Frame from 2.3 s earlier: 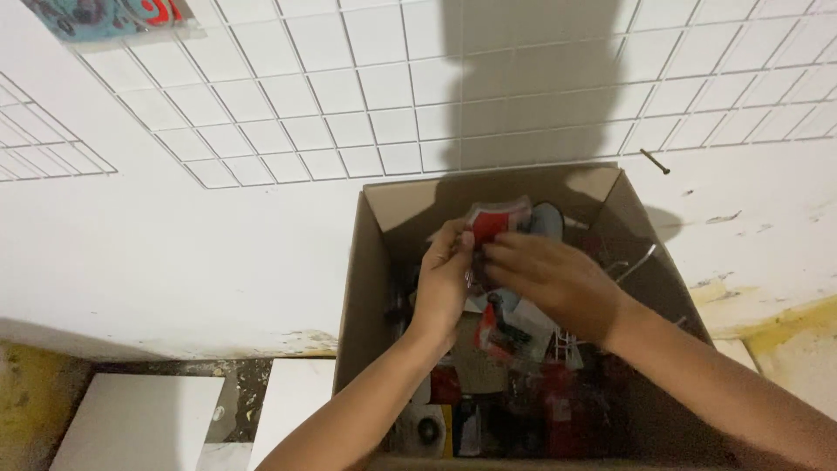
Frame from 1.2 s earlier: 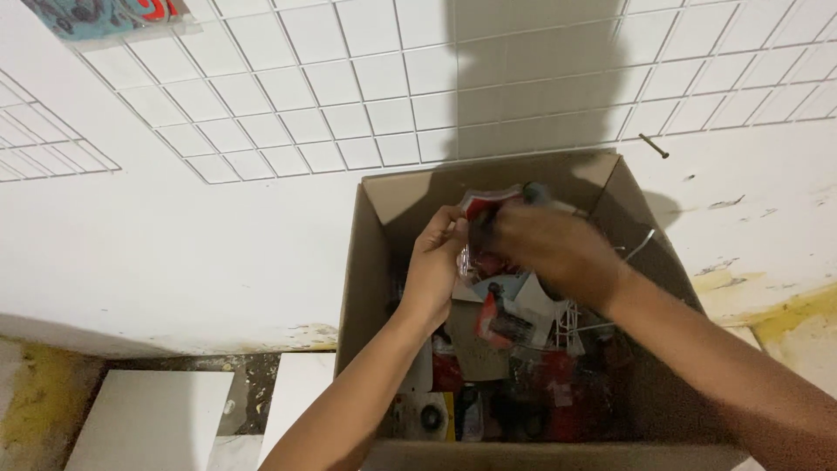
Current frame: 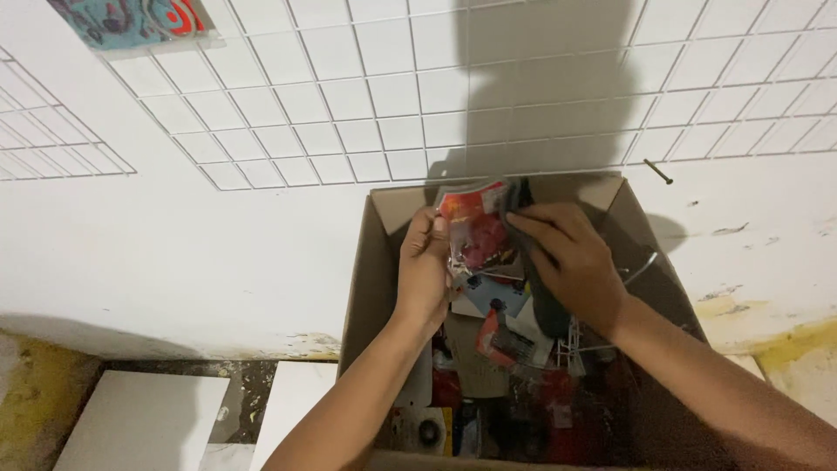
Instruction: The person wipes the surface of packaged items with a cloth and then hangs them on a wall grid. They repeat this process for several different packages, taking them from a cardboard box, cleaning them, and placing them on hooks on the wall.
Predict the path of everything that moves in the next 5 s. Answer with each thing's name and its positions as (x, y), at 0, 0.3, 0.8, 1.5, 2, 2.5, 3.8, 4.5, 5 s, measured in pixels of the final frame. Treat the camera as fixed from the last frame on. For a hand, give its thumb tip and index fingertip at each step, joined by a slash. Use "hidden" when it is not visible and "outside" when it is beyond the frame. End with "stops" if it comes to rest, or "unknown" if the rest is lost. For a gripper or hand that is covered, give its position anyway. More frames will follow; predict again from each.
red blister pack of pink rollers: (476, 229) (462, 218) (472, 224) (480, 223) (474, 227) (468, 227) (470, 229) (502, 255) (500, 274)
grey and yellow cloth: (539, 275) (542, 302) (546, 268) (519, 276) (527, 264) (545, 309) (534, 334) (551, 281) (538, 297)
left hand: (437, 221)/(459, 224) (420, 222)/(438, 227) (427, 223)/(446, 227) (444, 223)/(464, 234) (434, 220)/(444, 223) (429, 228)/(439, 230) (430, 216)/(449, 220) (473, 238)/(488, 231) (492, 250)/(494, 231)
right hand: (529, 231)/(509, 215) (517, 247)/(497, 236) (539, 227)/(518, 206) (509, 260)/(482, 242) (474, 299)/(467, 293) (518, 256)/(508, 243) (511, 274)/(502, 261) (535, 230)/(516, 226) (517, 244)/(490, 234)

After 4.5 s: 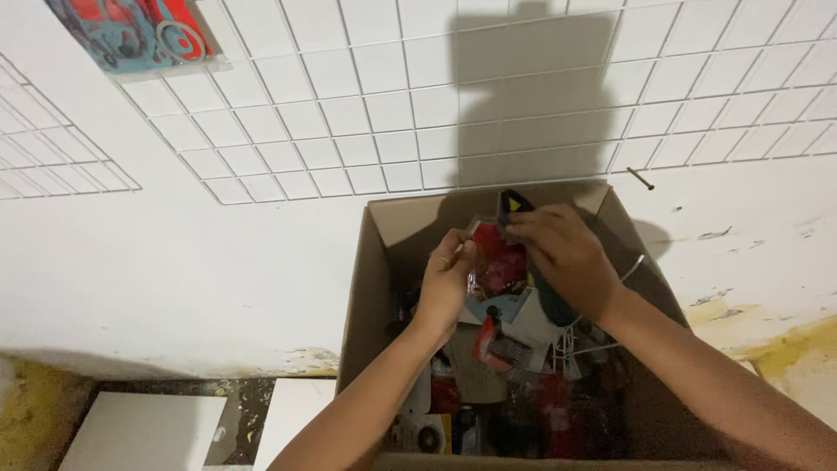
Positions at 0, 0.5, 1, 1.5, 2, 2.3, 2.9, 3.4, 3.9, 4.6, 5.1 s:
red blister pack of pink rollers: (497, 259) (495, 277) (496, 266) (493, 273) (480, 226) (479, 235) (500, 232) (520, 257) (491, 247) (476, 246) (479, 252)
grey and yellow cloth: (544, 281) (532, 296) (549, 309) (537, 298) (553, 347) (534, 306) (548, 352) (573, 312) (538, 303) (547, 329) (539, 301)
left hand: (469, 243)/(483, 237) (488, 254)/(489, 237) (479, 249)/(481, 238) (474, 243)/(490, 247) (434, 217)/(450, 225) (436, 227)/(453, 229) (475, 243)/(490, 250) (479, 247)/(494, 263) (440, 233)/(453, 256) (426, 226)/(447, 243) (426, 225)/(450, 243)
right hand: (527, 233)/(509, 230) (510, 247)/(485, 238) (519, 240)/(502, 231) (514, 247)/(489, 232) (520, 288)/(502, 258) (510, 305)/(494, 281) (512, 301)/(494, 272) (505, 339)/(484, 314) (499, 340)/(475, 313) (515, 286)/(508, 286) (498, 320)/(491, 311)

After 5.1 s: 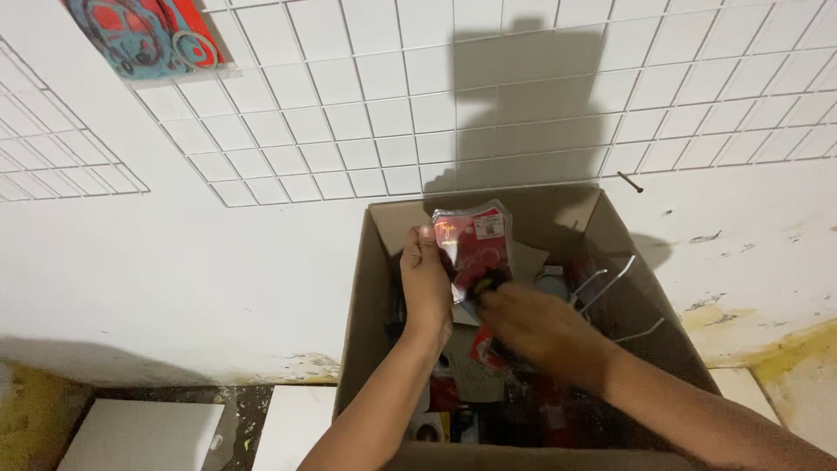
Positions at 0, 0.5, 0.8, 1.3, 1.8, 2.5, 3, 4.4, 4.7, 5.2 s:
red blister pack of pink rollers: (473, 249) (474, 256) (461, 247) (467, 252) (467, 254) (485, 263) (505, 273) (502, 263) (503, 280) (496, 261)
grey and yellow cloth: (530, 294) (543, 318) (548, 347) (555, 350) (554, 349) (540, 325) (562, 328) (550, 321) (553, 318) (539, 331)
left hand: (423, 223)/(446, 240) (433, 212)/(422, 223) (431, 214)/(438, 235) (436, 217)/(441, 243) (435, 219)/(441, 241) (457, 232)/(468, 248) (482, 247)/(497, 250) (480, 246)/(493, 247) (489, 257)/(498, 252) (452, 231)/(468, 239)
right hand: (492, 313)/(484, 304) (520, 259)/(507, 240) (513, 287)/(503, 269) (522, 269)/(509, 252) (521, 269)/(509, 253) (543, 247)/(532, 232) (532, 255)/(527, 245) (532, 248)/(524, 234) (510, 257)/(509, 242) (536, 237)/(521, 221)

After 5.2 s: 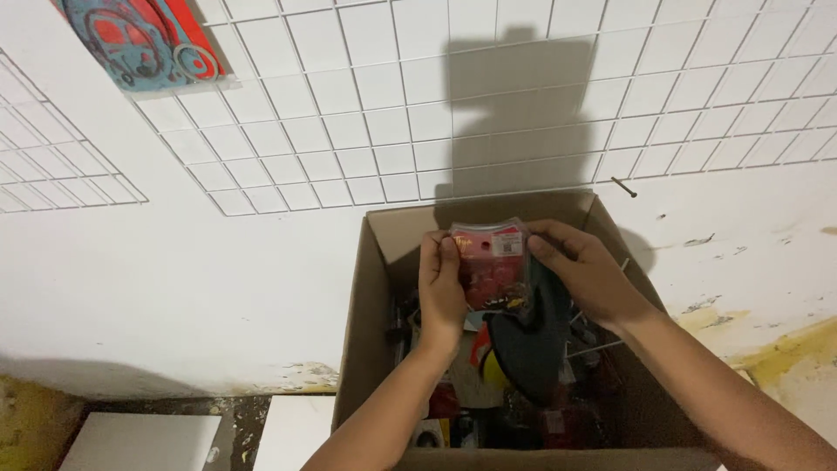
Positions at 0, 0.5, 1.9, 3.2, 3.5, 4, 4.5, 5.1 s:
red blister pack of pink rollers: (490, 264) (508, 267) (469, 236) (494, 256) (480, 251) (474, 273) (482, 282) (482, 286)
grey and yellow cloth: (534, 334) (574, 295) (542, 313) (556, 296) (535, 304) (516, 345) (527, 328) (521, 328)
left hand: (447, 235)/(462, 243) (474, 249)/(471, 245) (441, 244)/(438, 243) (456, 240)/(464, 237) (452, 231)/(461, 229) (432, 216)/(478, 225) (444, 208)/(490, 227) (450, 222)/(479, 237)
right hand: (528, 241)/(515, 225) (586, 205)/(567, 198) (532, 260)/(511, 261) (564, 225)/(553, 212) (532, 239)/(524, 224) (491, 299)/(471, 271) (502, 275)/(481, 260) (497, 276)/(478, 268)

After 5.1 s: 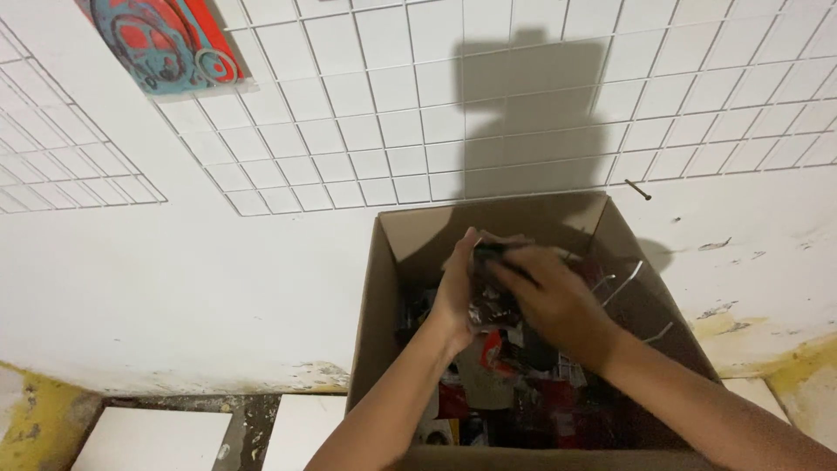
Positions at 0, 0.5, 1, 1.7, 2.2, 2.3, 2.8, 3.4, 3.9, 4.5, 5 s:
red blister pack of pink rollers: (494, 285) (485, 278) (491, 283) (492, 272) (477, 268) (480, 272) (485, 281) (502, 268) (461, 256) (493, 228) (619, 49)
grey and yellow cloth: (534, 327) (571, 367) (575, 322) (551, 295) (520, 349) (532, 346) (533, 330) (519, 334) (521, 354) (506, 374) (506, 374)
left hand: (463, 222)/(490, 237) (449, 219)/(459, 232) (455, 221)/(481, 240) (451, 212)/(468, 233) (441, 201)/(454, 221) (442, 207)/(463, 228) (440, 211)/(463, 228) (467, 228)/(482, 247) (420, 207)/(450, 215) (481, 208)/(467, 179) (563, 43)/(568, 44)
right hand: (509, 276)/(491, 267) (526, 280)/(527, 253) (533, 276)/(540, 224) (489, 308)/(478, 304) (502, 304)/(495, 306) (509, 284)/(507, 280) (508, 304)/(506, 294) (500, 290)/(488, 282) (512, 314)/(491, 296) (533, 260)/(526, 237) (679, 100)/(721, 34)

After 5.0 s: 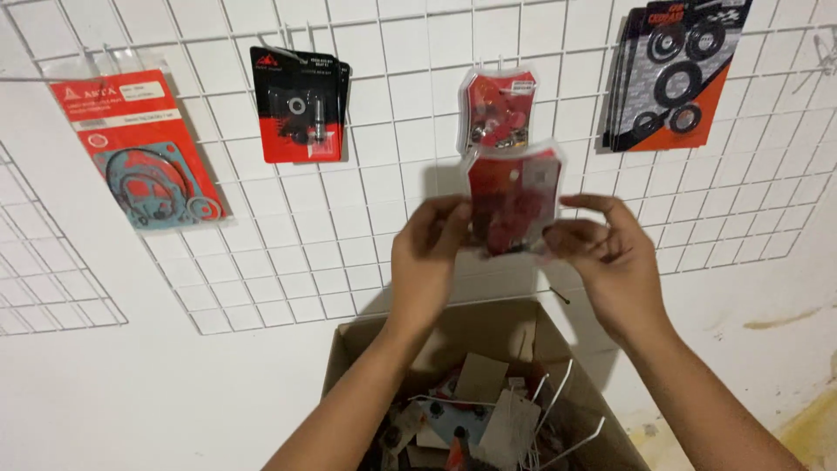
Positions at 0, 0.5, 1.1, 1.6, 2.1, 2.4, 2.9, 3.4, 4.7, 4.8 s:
red blister pack of pink rollers: (511, 203) (528, 122) (508, 123) (497, 118) (497, 115) (503, 126) (503, 126) hidden hidden hidden
grey and yellow cloth: outside outside outside outside outside outside outside outside (496, 418) (483, 420)
left hand: (465, 206)/(471, 204) (486, 124)/(491, 122) (470, 125)/(475, 122) (461, 124)/(468, 119) (460, 144)/(466, 140) (459, 212)/(457, 204) (413, 413)/(402, 411) (383, 436)/(387, 435) (424, 360)/(438, 379) (423, 356)/(438, 377)
right hand: (551, 238)/(567, 198) (571, 157)/(583, 123) (544, 149)/(550, 121) (527, 144)/(535, 116) (521, 166)/(529, 137) (502, 216)/(514, 185) (446, 444)/(449, 431) (482, 456)/(488, 452) (448, 391)/(451, 355) (446, 379)/(452, 351)

